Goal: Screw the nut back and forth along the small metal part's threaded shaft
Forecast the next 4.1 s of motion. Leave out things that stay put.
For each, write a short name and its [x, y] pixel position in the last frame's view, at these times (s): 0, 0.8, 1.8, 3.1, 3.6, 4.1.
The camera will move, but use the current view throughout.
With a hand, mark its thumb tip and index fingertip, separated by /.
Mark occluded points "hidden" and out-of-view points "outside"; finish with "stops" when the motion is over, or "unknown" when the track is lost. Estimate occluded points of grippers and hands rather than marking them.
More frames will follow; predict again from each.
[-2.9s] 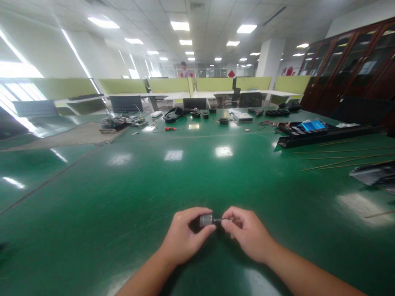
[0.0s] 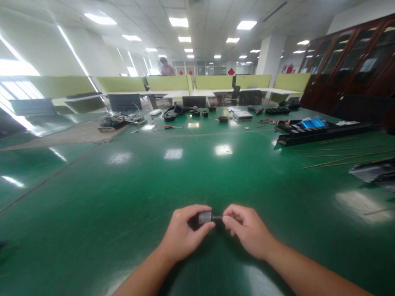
small metal cylinder with shaft: [206, 217] [205, 217] [203, 215] [116, 239] [61, 291] outside
left hand: [211, 223]/[211, 212] [212, 222]/[212, 212] [210, 220]/[210, 209] [147, 232]/[140, 219] unknown
right hand: [223, 218]/[225, 226] [224, 217]/[225, 225] [225, 213]/[229, 225] [232, 199]/[233, 223] [231, 202]/[231, 227] [221, 234]/[221, 237]

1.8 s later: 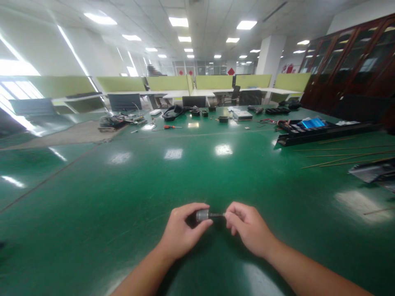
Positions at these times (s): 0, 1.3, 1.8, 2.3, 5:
small metal cylinder with shaft: [203, 215] [116, 239] [60, 291] outside hidden
left hand: [210, 220]/[209, 209] [147, 232]/[140, 218] unknown
right hand: [225, 213]/[228, 225] [232, 199]/[232, 223] [230, 202]/[230, 227] [221, 234]/[221, 236] [217, 233]/[214, 226]

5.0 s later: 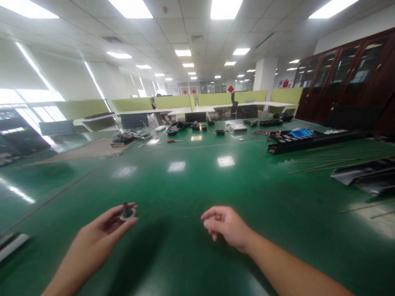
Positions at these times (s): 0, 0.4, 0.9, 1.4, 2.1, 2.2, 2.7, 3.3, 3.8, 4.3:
small metal cylinder with shaft: hidden [198, 209] [198, 217] stops
right hand: [203, 225]/[203, 221] [214, 222]/[213, 199] [216, 228]/[209, 206] [213, 225]/[208, 217] [208, 222]/[205, 220] [209, 221]/[205, 220] [209, 220]/[206, 220] stops

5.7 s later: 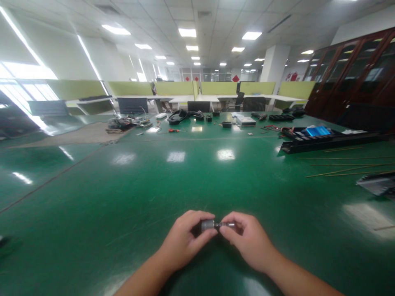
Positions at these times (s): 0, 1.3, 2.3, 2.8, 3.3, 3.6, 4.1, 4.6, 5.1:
small metal cylinder with shaft: [209, 224] [207, 223] [206, 222] [205, 222] [205, 222] [205, 221] [204, 222] [202, 221] [201, 220]
left hand: [213, 230]/[214, 221] [212, 229]/[212, 219] [211, 228]/[212, 218] [210, 227]/[212, 217] [210, 227]/[212, 217] [210, 227]/[211, 217] [210, 226]/[211, 217] [207, 224]/[209, 216] [206, 223]/[208, 216]

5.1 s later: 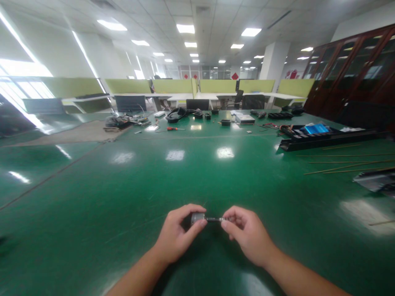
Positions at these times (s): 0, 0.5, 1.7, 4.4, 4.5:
small metal cylinder with shaft: [199, 218] [198, 218] [182, 196] hidden hidden
left hand: [204, 220]/[206, 213] [203, 219]/[205, 214] [189, 195]/[185, 186] unknown
right hand: [221, 223]/[222, 226] [221, 223]/[222, 226] [220, 225]/[221, 225] [212, 259]/[205, 253] [212, 262]/[205, 255]

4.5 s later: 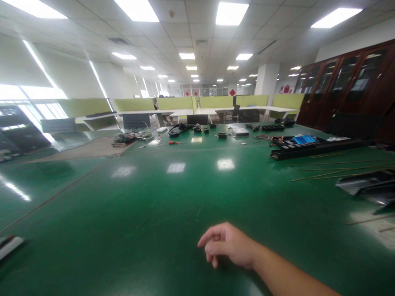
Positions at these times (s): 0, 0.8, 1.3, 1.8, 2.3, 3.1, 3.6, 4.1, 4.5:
small metal cylinder with shaft: hidden hidden hidden hidden [198, 227] [203, 233] stops
right hand: [203, 252]/[200, 250] [202, 256]/[199, 252] [202, 258]/[199, 252] [212, 229]/[210, 219] [217, 239]/[211, 218] [212, 239]/[208, 237] stops

